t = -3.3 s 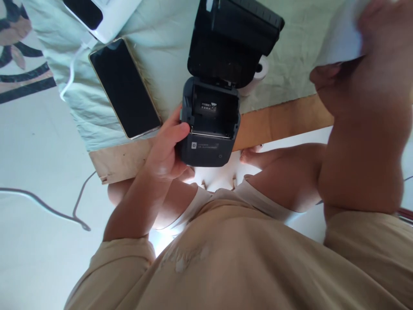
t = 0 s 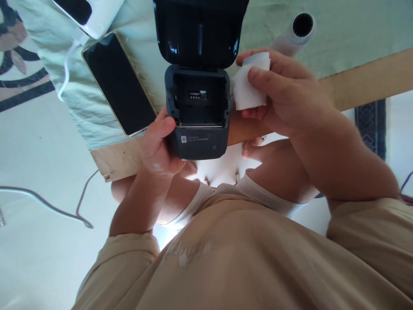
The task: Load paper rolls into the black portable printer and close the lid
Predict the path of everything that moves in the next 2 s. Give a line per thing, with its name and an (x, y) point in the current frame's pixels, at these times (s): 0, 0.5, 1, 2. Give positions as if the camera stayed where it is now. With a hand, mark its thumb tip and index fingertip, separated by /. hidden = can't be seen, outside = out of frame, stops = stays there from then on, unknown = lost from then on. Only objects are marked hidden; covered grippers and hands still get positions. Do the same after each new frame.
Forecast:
white paper roll with narrow core: (252, 82) (276, 66) (248, 83) (197, 114)
left hand: (170, 111)/(186, 107) (176, 108)/(188, 106) (181, 108)/(190, 104) (189, 114)/(186, 106)
right hand: (241, 71)/(240, 61) (261, 73)/(269, 23) unknown

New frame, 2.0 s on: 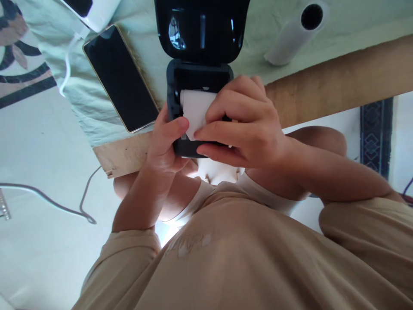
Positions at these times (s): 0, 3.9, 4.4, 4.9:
white paper roll with narrow core: (200, 110) (199, 141) (196, 144) (206, 109)
left hand: (192, 110)/(189, 102) (151, 90)/(199, 92) (156, 88)/(190, 95) (182, 104)/(192, 100)
right hand: (196, 140)/(195, 138) (216, 119)/(197, 54) (215, 144)/(187, 52) (255, 34)/(258, 56)

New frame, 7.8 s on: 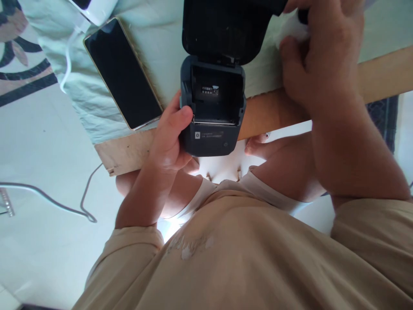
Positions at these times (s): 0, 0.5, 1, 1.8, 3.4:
white paper roll with wide core: (294, 26) (304, 50) (269, 73) (208, 112) (215, 120)
left hand: (198, 97)/(205, 98) (196, 97)/(205, 92) (195, 95)/(200, 98) (192, 101)/(195, 104) (206, 123)/(193, 96)
right hand: (288, 47)/(291, 6) (332, 36)/(270, 32) unknown

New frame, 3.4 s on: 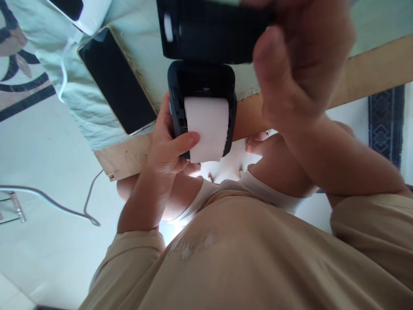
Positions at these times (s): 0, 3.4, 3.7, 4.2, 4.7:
white paper roll with wide core: (207, 122) (209, 115) (211, 115) (213, 114) (330, 8)
left hand: (199, 126)/(185, 99) (191, 107)/(196, 101) (187, 103)/(195, 99) (191, 109)/(194, 99) (185, 101)/(191, 87)

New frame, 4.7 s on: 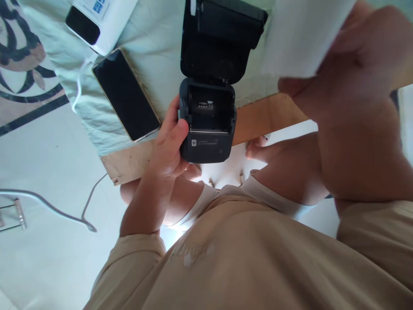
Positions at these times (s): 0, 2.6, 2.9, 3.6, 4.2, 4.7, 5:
white paper roll with narrow core: hidden hidden (239, 117) (211, 106) (207, 108) (201, 119) (201, 121)
white paper roll with wide core: (303, 36) (253, 70) stops
left hand: (186, 111)/(191, 98) (183, 116)/(191, 98) (180, 113)/(187, 95) (191, 118)/(192, 100) (195, 121)/(195, 98) (190, 117)/(186, 111) (192, 125)/(182, 106)

